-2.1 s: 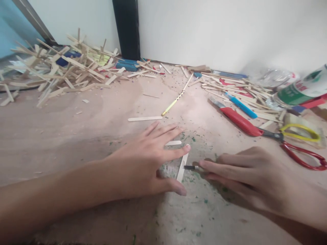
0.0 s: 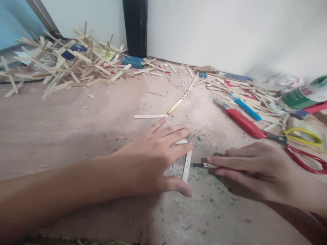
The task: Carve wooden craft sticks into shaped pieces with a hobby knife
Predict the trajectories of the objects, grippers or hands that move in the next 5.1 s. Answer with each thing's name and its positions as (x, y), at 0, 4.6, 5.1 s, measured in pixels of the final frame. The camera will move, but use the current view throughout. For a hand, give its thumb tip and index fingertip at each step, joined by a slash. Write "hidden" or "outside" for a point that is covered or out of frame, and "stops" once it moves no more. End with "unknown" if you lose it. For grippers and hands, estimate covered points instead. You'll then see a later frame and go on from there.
hobby knife: (206, 165) (199, 173) (201, 175)
wooden craft stick: (188, 166) (187, 175) (188, 175)
left hand: (193, 197)/(192, 148) (197, 207)/(192, 154) (197, 209)/(191, 154)
right hand: (216, 169)/(202, 166) (226, 189)/(202, 178) (220, 177)/(201, 169)

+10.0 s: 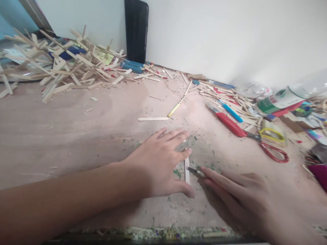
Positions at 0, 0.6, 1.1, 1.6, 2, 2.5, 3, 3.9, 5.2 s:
hobby knife: (199, 173) (199, 168) (200, 164) stops

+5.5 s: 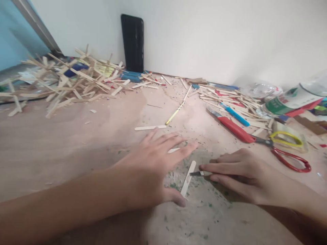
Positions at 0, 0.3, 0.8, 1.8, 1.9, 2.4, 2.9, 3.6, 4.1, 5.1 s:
left hand: (186, 210)/(196, 149) (181, 202)/(195, 167) (183, 201)/(195, 165) (181, 201)/(193, 165) (181, 201)/(194, 165) (181, 203)/(194, 167) (184, 206)/(193, 165) (184, 207)/(193, 165) (185, 207)/(193, 164) (188, 209)/(192, 162)
right hand: (210, 175)/(195, 174) (211, 178)/(196, 174) (210, 181)/(194, 175) (211, 180)/(195, 175) (211, 181)/(195, 175) (211, 183)/(196, 176) (211, 182)/(193, 176) (212, 183)/(194, 178) (212, 181)/(197, 177) (211, 178)/(192, 169)

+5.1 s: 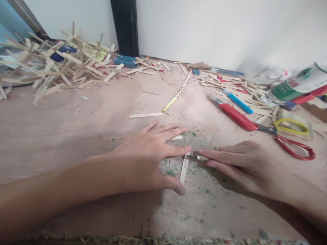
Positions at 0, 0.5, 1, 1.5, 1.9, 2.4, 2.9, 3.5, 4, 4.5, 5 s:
hobby knife: (199, 158) (201, 161) (196, 162) (202, 162) (203, 164) (204, 162) (209, 150) (210, 151) (207, 155) (204, 156) (201, 156)
wooden craft stick: (184, 169) (185, 167) (184, 168) (185, 167) (185, 167) (185, 170) (188, 151) (190, 152) (190, 155) stops
left hand: (184, 196)/(190, 150) (186, 196)/(192, 147) (186, 195)/(190, 148) (184, 196)/(190, 148) (185, 197)/(190, 148) (169, 150)/(182, 157) (171, 146)/(177, 157) (169, 149)/(178, 159) stops
right hand: (209, 165)/(189, 156) (210, 165)/(193, 160) (207, 166)/(191, 159) (209, 166)/(194, 163) (211, 166)/(195, 163) (214, 164)/(199, 163) (218, 154)/(205, 151) (217, 157)/(206, 156) (216, 160)/(202, 156) (212, 160)/(198, 155) (210, 160)/(196, 155)

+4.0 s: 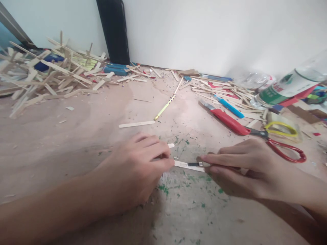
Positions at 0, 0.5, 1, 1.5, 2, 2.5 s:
hobby knife: (201, 164) (198, 165) (195, 165) (196, 165) (194, 166) (197, 164)
right hand: (210, 169)/(196, 165) (206, 169)/(192, 165) (204, 169)/(189, 164) (203, 169)/(189, 164) (203, 170)/(187, 166) (206, 169)/(192, 164)

